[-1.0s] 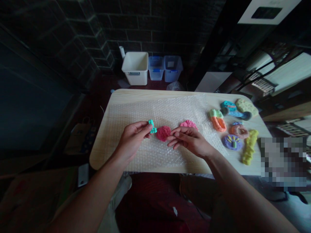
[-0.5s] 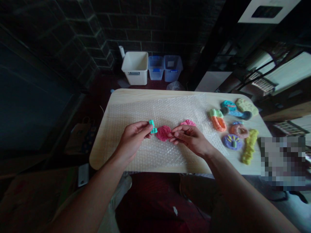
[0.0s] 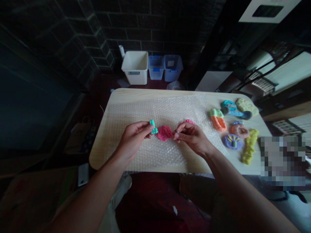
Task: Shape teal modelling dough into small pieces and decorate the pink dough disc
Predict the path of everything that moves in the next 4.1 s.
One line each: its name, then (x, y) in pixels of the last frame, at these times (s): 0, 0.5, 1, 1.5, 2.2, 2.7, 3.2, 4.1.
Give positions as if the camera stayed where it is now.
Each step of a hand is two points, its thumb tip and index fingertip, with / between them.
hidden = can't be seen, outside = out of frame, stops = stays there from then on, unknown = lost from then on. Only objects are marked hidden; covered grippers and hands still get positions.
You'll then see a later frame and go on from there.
teal beaded dough cluster: (154, 127) (154, 128) (154, 127) (154, 128) (154, 128) (153, 127) (154, 128) (159, 132)
tiny teal dough ball: hidden hidden hidden hidden (178, 140) (179, 138) (179, 136) (177, 130)
left hand: (157, 125)/(156, 127) (158, 126)/(156, 127) (157, 126)/(156, 128) (158, 126)/(156, 127) (158, 127)/(157, 127) (157, 126)/(155, 127) (158, 126)/(156, 127) (162, 130)/(162, 131)
right hand: (175, 135)/(177, 132) (176, 136)/(179, 134) (174, 137)/(179, 135) (179, 134)/(177, 137) (176, 145)/(179, 141) (175, 141)/(179, 137) (175, 139)/(179, 138) (177, 133)/(177, 127)

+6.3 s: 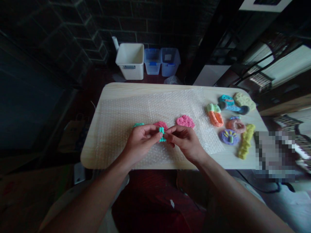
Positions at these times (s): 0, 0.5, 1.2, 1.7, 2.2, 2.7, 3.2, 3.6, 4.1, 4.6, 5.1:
teal beaded dough cluster: (162, 134) (162, 134) (166, 143) (171, 145) (173, 143) stops
teal dough lump: (139, 126) (139, 126) (139, 126) (139, 129) (138, 125) (147, 150) (154, 142) (154, 144) (151, 144) (153, 142) (132, 127)
left hand: (168, 134)/(165, 133) (168, 132)/(165, 133) (170, 142)/(162, 129) (142, 127)/(141, 125) (142, 125)/(141, 119) (154, 145)/(151, 147) (158, 127)/(155, 138) (155, 127)/(153, 140) (158, 134)/(154, 138) (161, 140)/(159, 139) (138, 127)/(135, 125)
right hand: (165, 135)/(164, 135) (164, 135)/(164, 135) (165, 134)/(165, 136) (168, 136)/(170, 138) (182, 122)/(181, 128) (148, 154)/(145, 146) (156, 145)/(154, 139) (152, 150)/(156, 148) (157, 145)/(155, 144) (160, 143)/(160, 143) (181, 122)/(182, 121)

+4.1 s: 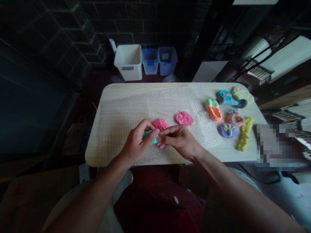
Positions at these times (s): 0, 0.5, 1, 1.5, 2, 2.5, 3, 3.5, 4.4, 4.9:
teal beaded dough cluster: (172, 137) (172, 137) (172, 137) (172, 137) (172, 137) (172, 137) (173, 137) (161, 137) (149, 130) (153, 131)
teal dough lump: (150, 137) (152, 135) (132, 123) (142, 131) (141, 129) (141, 129) (141, 129) (141, 129) hidden hidden
left hand: (158, 129)/(154, 134) (161, 135)/(159, 135) (138, 125)/(136, 123) (147, 135)/(148, 126) (169, 143)/(170, 137) (171, 137)/(170, 128) (173, 139)/(173, 136) (162, 136)/(159, 133) (155, 129)/(153, 127) (158, 129)/(155, 126)
right hand: (157, 140)/(156, 140) (160, 138)/(160, 138) (179, 117)/(180, 116) (179, 116)/(181, 120) (175, 122)/(180, 125) (175, 119)/(173, 120) (179, 117)/(181, 122) (180, 114)/(177, 122) (169, 129)/(174, 126) (173, 120)/(170, 128)

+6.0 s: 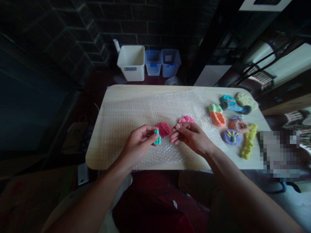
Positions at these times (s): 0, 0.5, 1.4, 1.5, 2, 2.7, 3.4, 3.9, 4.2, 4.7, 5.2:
left hand: (162, 134)/(158, 131) (162, 134)/(159, 131) (162, 134)/(159, 131) (162, 134)/(159, 131) (162, 134)/(159, 131) (163, 134)/(159, 131) (164, 135)/(160, 132) (164, 134)/(160, 132) (164, 135)/(160, 132) (165, 135)/(161, 132) (166, 140)/(164, 135)
right hand: (176, 126)/(174, 134) (177, 127)/(172, 131) (173, 133)/(176, 131) (175, 127)/(172, 130) (174, 131)/(173, 130) (178, 123)/(174, 131) (176, 129)/(179, 132) (176, 128)/(177, 132) (177, 126)/(177, 130) (175, 131)/(175, 128) (173, 135)/(172, 130)

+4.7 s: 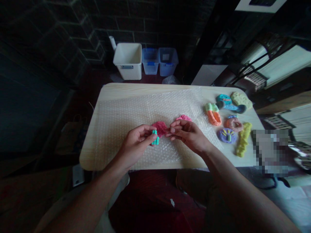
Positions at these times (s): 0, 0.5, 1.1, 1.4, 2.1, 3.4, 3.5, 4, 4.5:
teal beaded dough cluster: (155, 138) (159, 138) (160, 140) (161, 139) (160, 140) (160, 140) (162, 141) (163, 141) (165, 143)
tiny teal dough ball: hidden (169, 132) (164, 137) (163, 137) hidden hidden hidden hidden hidden
left hand: (161, 134)/(157, 131) (163, 139)/(160, 134) (165, 141)/(162, 135) (165, 140)/(161, 134) (165, 141)/(161, 134) (164, 138)/(164, 130) (165, 139)/(166, 130) (162, 135)/(163, 130) (143, 137)/(141, 126)
right hand: (172, 130)/(172, 127) (170, 134)/(168, 129) (164, 139)/(163, 136) (164, 139)/(162, 138) (164, 139)/(162, 138) (168, 141)/(164, 132) (166, 145)/(161, 133) (166, 147)/(164, 138) (168, 148)/(166, 141)

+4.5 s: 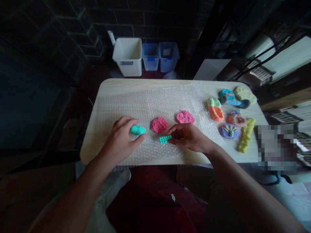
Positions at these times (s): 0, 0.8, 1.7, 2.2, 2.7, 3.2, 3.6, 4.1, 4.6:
teal beaded dough cluster: (165, 139) (165, 140) (165, 140) (165, 140) (165, 140) (165, 140) (165, 140) (166, 139) (150, 124)
teal dough lump: (138, 130) (159, 137) (159, 140) (157, 143) (151, 136) (138, 128) (134, 132) stops
left hand: (143, 133)/(141, 122) (159, 131)/(167, 128) (159, 144)/(165, 139) (161, 146)/(163, 140) (155, 135)/(156, 134) (141, 129)/(142, 124) (158, 141)/(160, 136) (166, 142)/(168, 137) (154, 127)/(152, 126)
right hand: (168, 144)/(166, 137) (165, 133)/(157, 127) (162, 140)/(162, 140) (161, 146)/(162, 144) (164, 140)/(167, 139) (178, 119)/(176, 120) (175, 121)/(173, 119) (176, 122)/(174, 120) (171, 128)/(179, 128)

